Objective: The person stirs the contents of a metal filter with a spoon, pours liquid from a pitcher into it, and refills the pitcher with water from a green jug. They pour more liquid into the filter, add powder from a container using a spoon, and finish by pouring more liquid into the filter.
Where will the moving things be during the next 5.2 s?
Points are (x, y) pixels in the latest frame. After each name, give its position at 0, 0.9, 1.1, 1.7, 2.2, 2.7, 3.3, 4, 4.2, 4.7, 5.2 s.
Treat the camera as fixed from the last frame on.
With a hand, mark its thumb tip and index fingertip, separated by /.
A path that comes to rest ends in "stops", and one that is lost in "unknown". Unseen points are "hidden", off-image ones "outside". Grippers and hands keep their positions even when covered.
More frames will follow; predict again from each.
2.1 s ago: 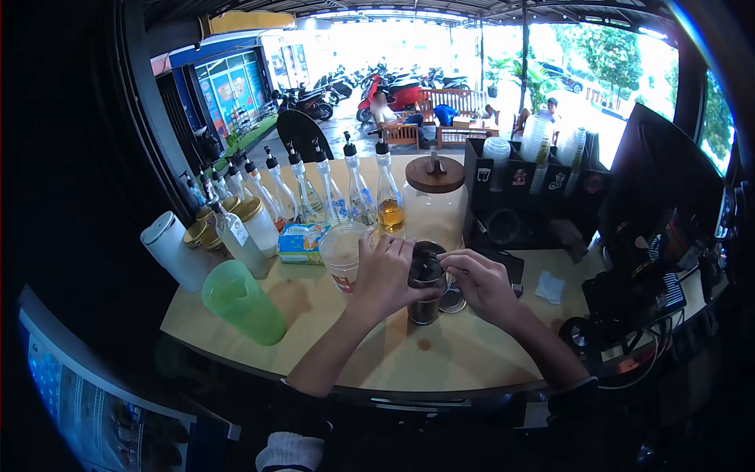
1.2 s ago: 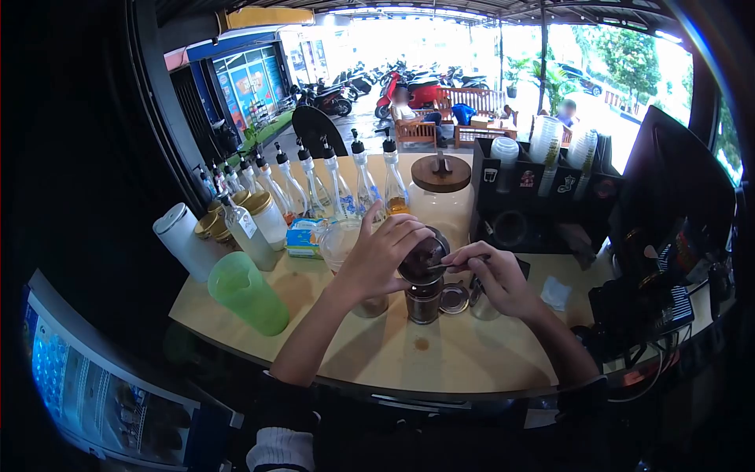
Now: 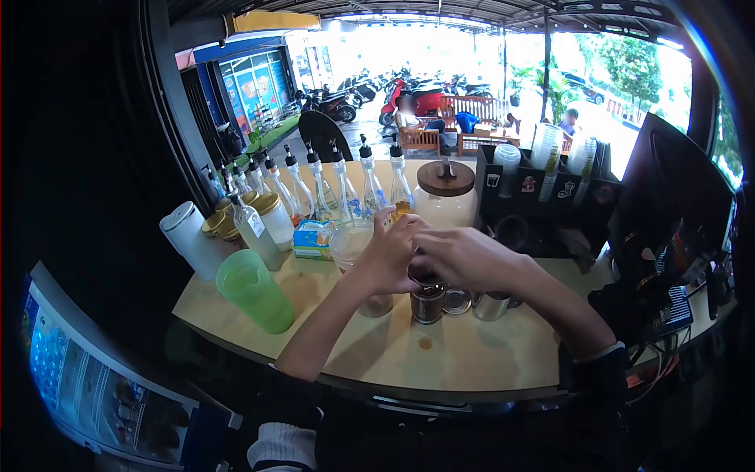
round metal coffee filter: (425, 271) (424, 274) (424, 275) (430, 266) (431, 265) (431, 260) (433, 257) (428, 254) (427, 249) (428, 255) (432, 261)
left hand: (419, 282)/(431, 242) (417, 287)/(441, 240) (422, 286)/(436, 244) (412, 280)/(438, 237) (427, 291)/(439, 237) (443, 282)/(435, 237) (447, 272)/(416, 217) (438, 276)/(414, 212) (443, 270)/(405, 210) (436, 278)/(417, 214) (433, 280)/(426, 219)
right hand: (424, 263)/(421, 252) (412, 286)/(415, 275) (417, 257)/(418, 251) (458, 225)/(451, 242) (467, 228)/(459, 240) (469, 230)/(459, 242) (480, 219)/(467, 231) (474, 229)/(460, 232) (470, 238)/(456, 238) (474, 232)/(462, 236) (471, 226)/(463, 232)

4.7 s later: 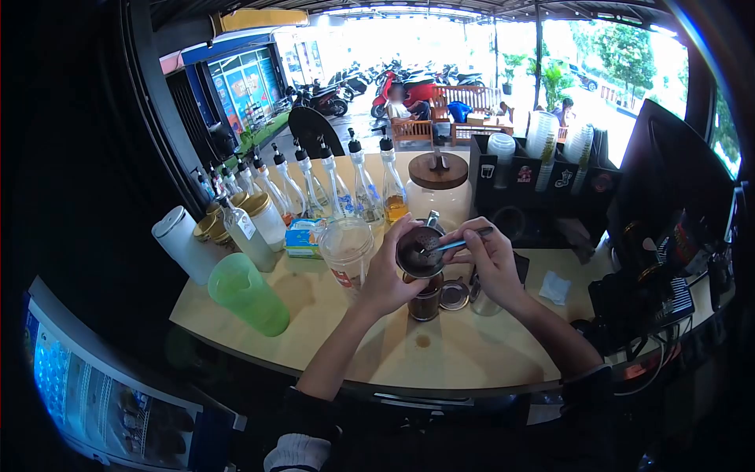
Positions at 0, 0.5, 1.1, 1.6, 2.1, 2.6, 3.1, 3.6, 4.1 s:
metal spoon: (448, 245) (456, 237) (463, 233) (496, 291) (467, 321) (463, 327) stops
small steel pitcher: (483, 301) (483, 301) (483, 301) (483, 301) (483, 301) (483, 301) (494, 293) (472, 242) (427, 202)
right hand: (468, 228)/(455, 232) (465, 221)/(456, 228) (475, 212)/(465, 221) (522, 298)/(518, 296) (469, 341)/(467, 328) (505, 303)/(509, 289) (515, 282)/(512, 291) (519, 234)/(522, 244) (482, 195)/(498, 198)

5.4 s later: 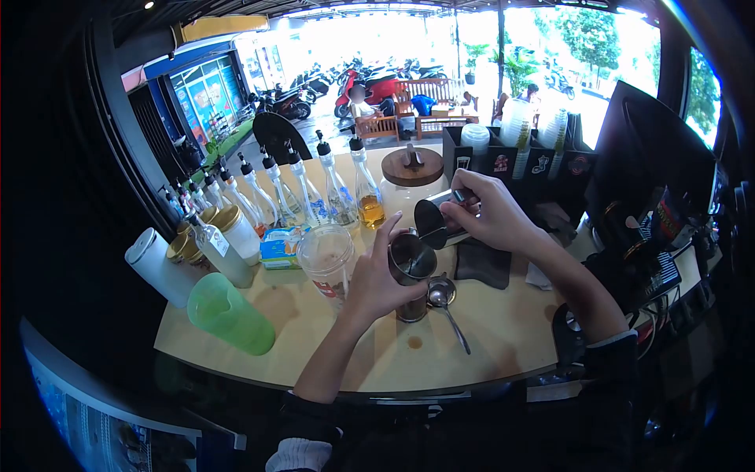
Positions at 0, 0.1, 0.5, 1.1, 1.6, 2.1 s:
round metal coffee filter: (412, 257) (412, 257) (410, 257) (408, 258) (407, 257) (397, 250)
small steel pitcher: (439, 219) (438, 220) (423, 216) (426, 215) (437, 221) (476, 229)
left hand: (428, 279)/(398, 209) (429, 280)/(397, 210) (429, 275)/(376, 205) (427, 274)/(368, 210) (421, 275)/(372, 209) (416, 264)/(357, 199)
right hand: (444, 203)/(459, 195) (443, 202)/(459, 194) (429, 201)/(442, 188) (430, 194)/(448, 183) (444, 205)/(459, 194) (491, 211)/(507, 215)

